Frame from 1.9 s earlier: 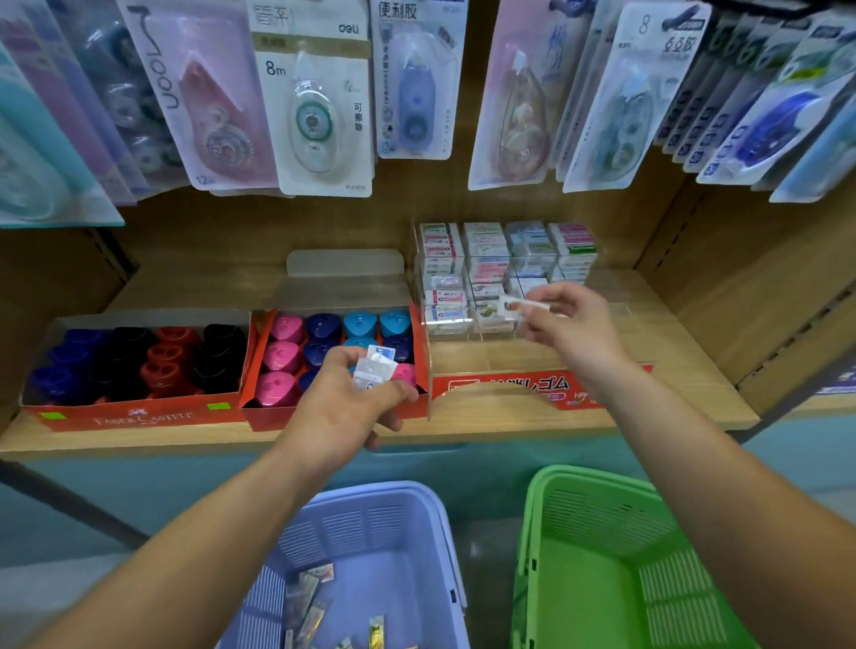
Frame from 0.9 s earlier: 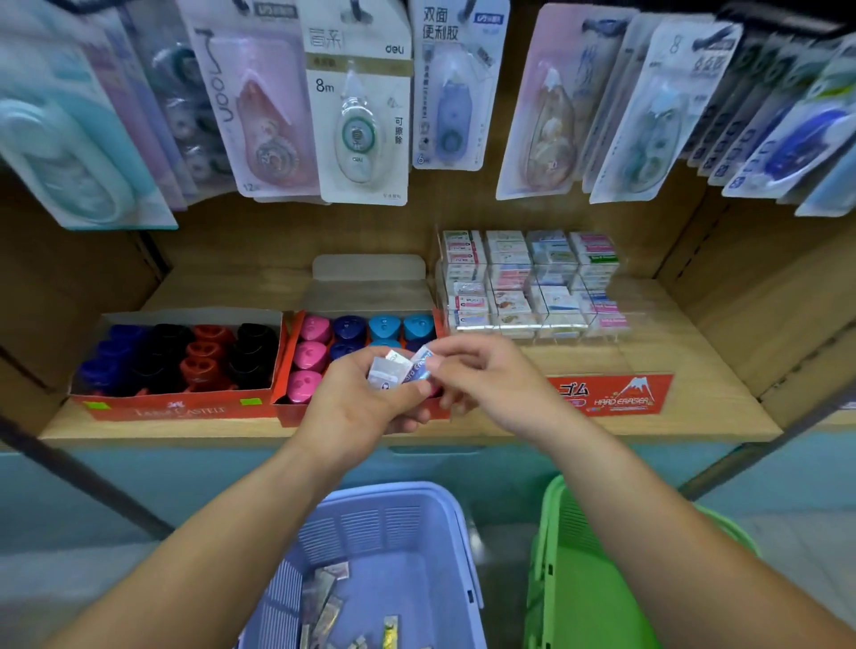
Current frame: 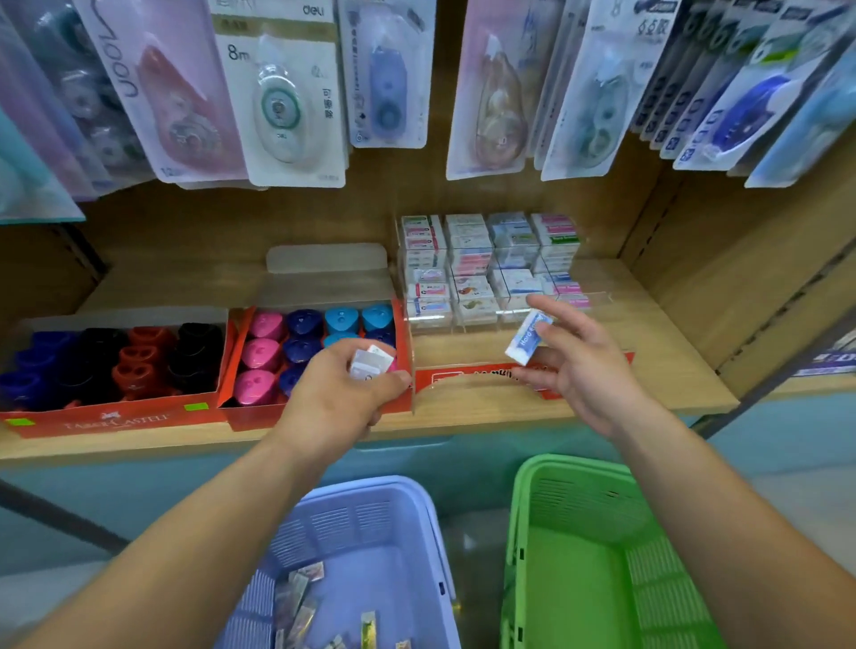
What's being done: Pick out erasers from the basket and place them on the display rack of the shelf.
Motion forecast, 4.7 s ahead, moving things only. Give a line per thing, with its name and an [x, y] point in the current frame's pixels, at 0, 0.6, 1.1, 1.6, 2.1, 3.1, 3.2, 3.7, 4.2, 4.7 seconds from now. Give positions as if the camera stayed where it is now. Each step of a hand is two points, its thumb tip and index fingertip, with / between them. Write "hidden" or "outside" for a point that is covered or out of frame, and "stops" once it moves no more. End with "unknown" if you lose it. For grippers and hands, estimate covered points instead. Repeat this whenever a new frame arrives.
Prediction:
blue-sleeved eraser: [528, 337] [595, 273] [561, 264] hidden hidden hidden hidden hidden hidden hidden
grey-white wrapped eraser: [368, 364] [459, 355] [455, 342] [462, 345] [466, 335] [435, 280] stops
white eraser with pink edge: hidden hidden hidden [465, 340] [449, 340] [383, 343] [375, 340] [376, 331] [423, 348] [546, 275]
left hand: [406, 371]/[397, 361] [478, 373]/[478, 341] [478, 355]/[473, 327] [484, 359]/[467, 333] [472, 362]/[463, 331] [392, 364]/[395, 337] [382, 359]/[387, 334] [368, 345]/[367, 323] [403, 356]/[401, 335] [454, 369]/[445, 322]
right hand: [534, 329]/[522, 302] [606, 271]/[614, 261] [566, 250]/[577, 253] [587, 270]/[584, 261] [472, 333]/[470, 323] [441, 272]/[441, 259] [434, 279]/[426, 270] [407, 322]/[396, 310] [435, 343]/[429, 330] [557, 271]/[556, 259]

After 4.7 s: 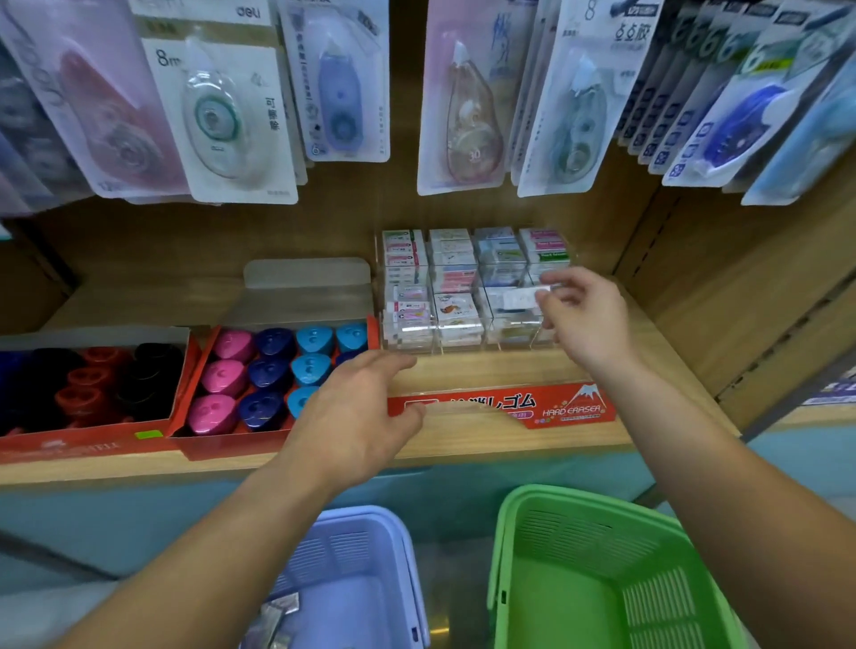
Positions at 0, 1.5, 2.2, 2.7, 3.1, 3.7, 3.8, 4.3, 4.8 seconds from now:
white eraser with pink edge: [523, 297] [504, 297] stops
white eraser with red picture: hidden hidden hidden hidden hidden outside outside outside [434, 606]
pink-label eraser: hidden hidden hidden hidden hidden hidden hidden outside [380, 605]
white eraser with pale illustration: hidden hidden hidden hidden hidden hidden hidden outside [354, 645]
blue Hard Eraser: hidden hidden hidden hidden hidden outside outside outside [315, 617]
left hand: [422, 399]/[415, 346] outside outside outside outside outside outside outside [378, 632]/[384, 613]
right hand: [540, 291]/[539, 278] outside/[437, 575] outside/[426, 611] outside/[423, 615] outside/[421, 615] outside outside outside [446, 643]/[453, 593]

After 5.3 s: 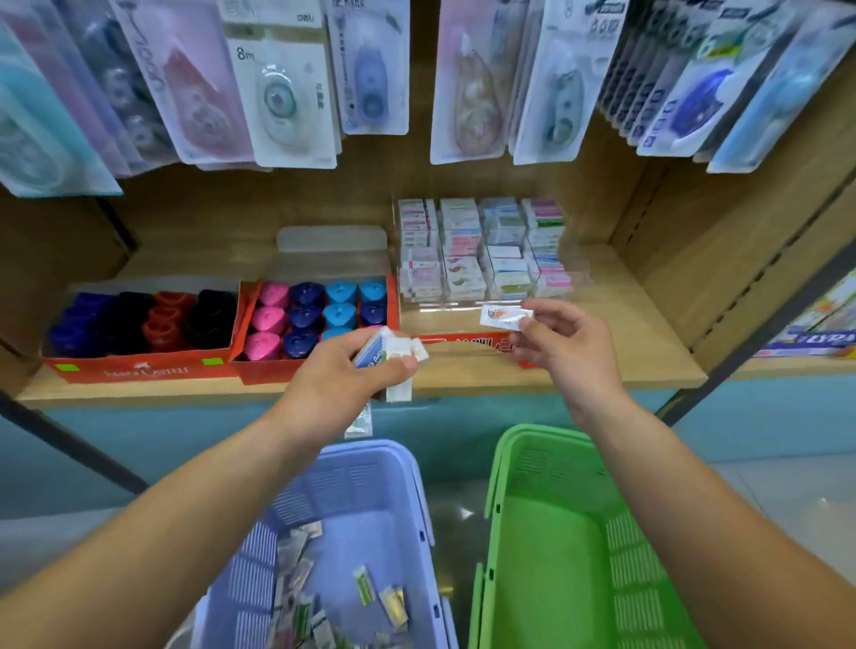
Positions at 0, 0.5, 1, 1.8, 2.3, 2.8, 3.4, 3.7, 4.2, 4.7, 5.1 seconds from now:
white eraser with red picture: [506, 317] [458, 249] [459, 256] [459, 256] [459, 256] [459, 256] hidden hidden hidden hidden hidden
pink-label eraser: [419, 351] [367, 308] [371, 299] [423, 328] [439, 330] [489, 336] [430, 243] [420, 257] stops
white eraser with pale illustration: [399, 368] [347, 318] [349, 311] [349, 332] [389, 340] [418, 343] [371, 311] [350, 303] [330, 309] [343, 313] [384, 330]
green-label eraser: [358, 420] [319, 365] [324, 359] [324, 380] [362, 386] [390, 385] [354, 354] [333, 347] [312, 358] [284, 372] [319, 372]
blue Hard Eraser: [372, 349] [324, 309] [327, 304] [326, 319] [365, 325] [394, 326] [347, 301] [326, 293] [303, 300] [286, 307] [313, 324]
left hand: [411, 357]/[416, 359] [362, 309]/[367, 308] [366, 305]/[374, 298] [368, 325]/[373, 323] [406, 331]/[411, 325] [435, 332]/[435, 333] [385, 302]/[387, 306] [364, 293]/[363, 292] [349, 296]/[354, 304] [311, 307]/[323, 306] [339, 334]/[346, 318]
right hand: [521, 323]/[520, 306] [465, 241]/[468, 232] [433, 271]/[420, 265] [415, 309]/[404, 296] [443, 339]/[438, 316] [503, 344]/[508, 325] [440, 237]/[441, 225] [429, 251]/[427, 242] [343, 334]/[348, 304] [364, 324]/[350, 307] [399, 341]/[391, 321]

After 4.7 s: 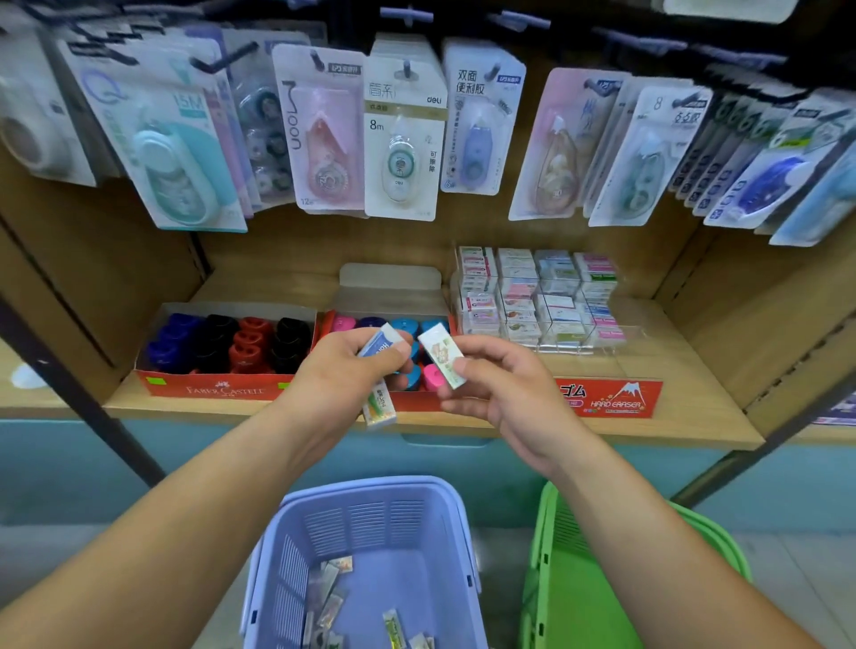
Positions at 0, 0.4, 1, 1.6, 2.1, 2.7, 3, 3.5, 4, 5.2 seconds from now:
white eraser with pale illustration: [443, 355] [473, 373] [576, 314] [568, 311] [568, 311] [568, 311] hidden hidden hidden hidden
green-label eraser: [379, 405] [405, 409] [461, 401] [474, 390] [474, 383] [499, 381] [504, 299] [475, 297] stops
blue Hard Eraser: [381, 344] [399, 361] [445, 368] [457, 359] [445, 350] [436, 367] [418, 353] [419, 349] [450, 347] [618, 313]
left hand: [405, 346]/[413, 345] [424, 372]/[430, 357] [467, 378]/[471, 372] [481, 366]/[476, 354] [472, 355]/[472, 354] [450, 376]/[451, 364] [428, 364]/[436, 346] [427, 352]/[416, 337] [447, 363]/[447, 339] [515, 367]/[509, 336]
right hand: [453, 365]/[441, 348] [480, 383]/[472, 364] [588, 320]/[593, 307] [586, 317]/[588, 300] [478, 390]/[480, 372] [513, 385]/[511, 365] [513, 299]/[515, 286] [487, 292]/[488, 286] [468, 350]/[464, 333] [642, 311]/[634, 296]

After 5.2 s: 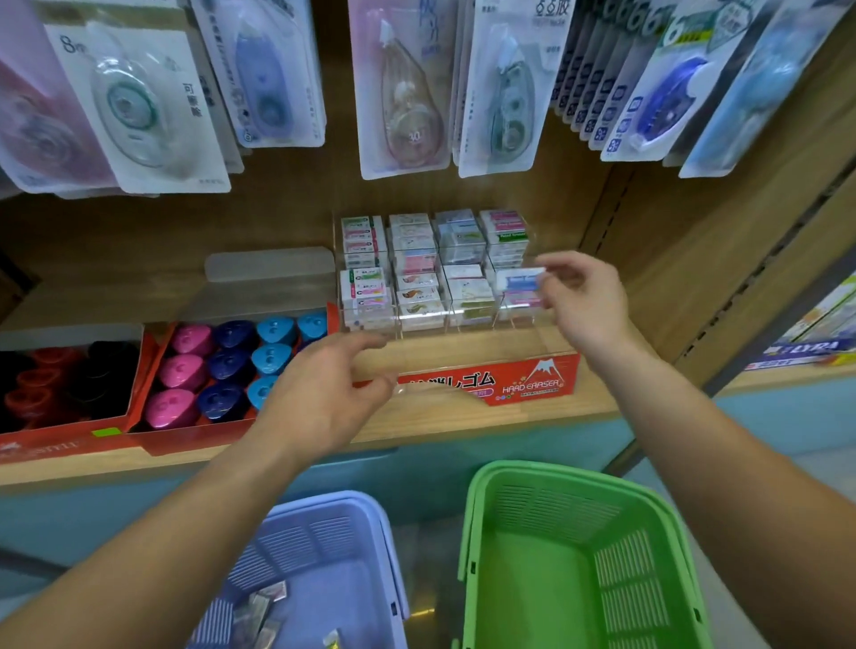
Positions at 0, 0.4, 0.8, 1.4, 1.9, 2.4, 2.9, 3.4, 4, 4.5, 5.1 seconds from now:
left hand: [392, 368]/[387, 328] [396, 387]/[401, 368] [393, 402]/[402, 369] outside outside outside outside/[128, 644] outside/[128, 634] outside/[135, 631] outside/[147, 614] outside/[151, 611]
right hand: [546, 275]/[535, 258] [533, 276]/[526, 266] [532, 304]/[536, 270] [375, 619]/[400, 545] [375, 635]/[397, 553] [375, 638]/[397, 555] outside outside outside outside outside

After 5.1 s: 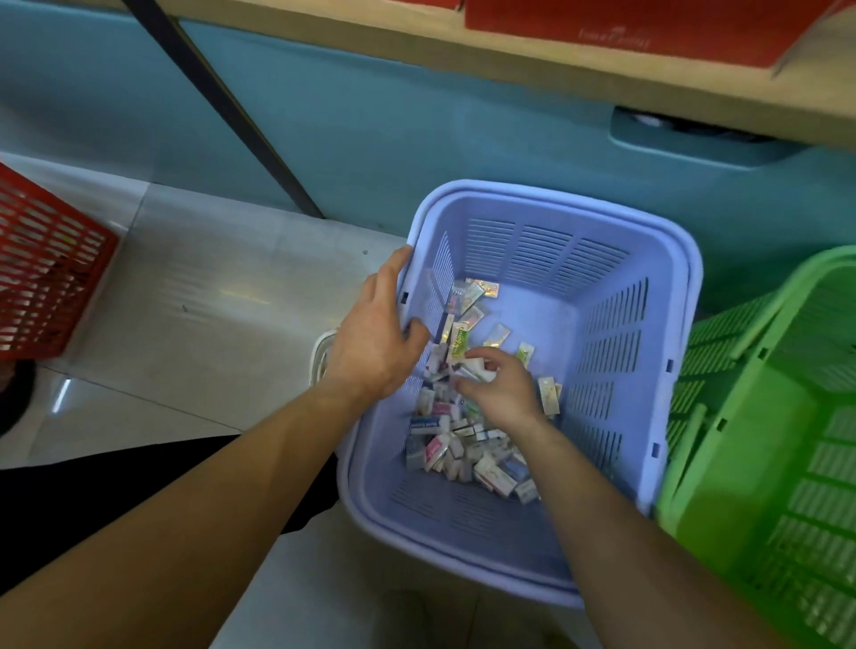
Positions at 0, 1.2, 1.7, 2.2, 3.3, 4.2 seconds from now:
handful of wrapped erasers: [471, 372] [560, 325] [526, 334] [495, 316] [518, 355] [500, 349]
green and white erasers: hidden hidden [556, 376] [555, 365] [588, 326] [552, 364]
left hand: [419, 318]/[404, 245] [558, 304]/[554, 288] [558, 312]/[533, 295] [522, 303]/[505, 287] [549, 349]/[537, 319] [530, 348]/[514, 322]
right hand: [452, 376]/[463, 352] [577, 334]/[574, 296] [536, 381]/[534, 320] [560, 366]/[563, 334] [570, 310]/[575, 303] [544, 354]/[545, 334]

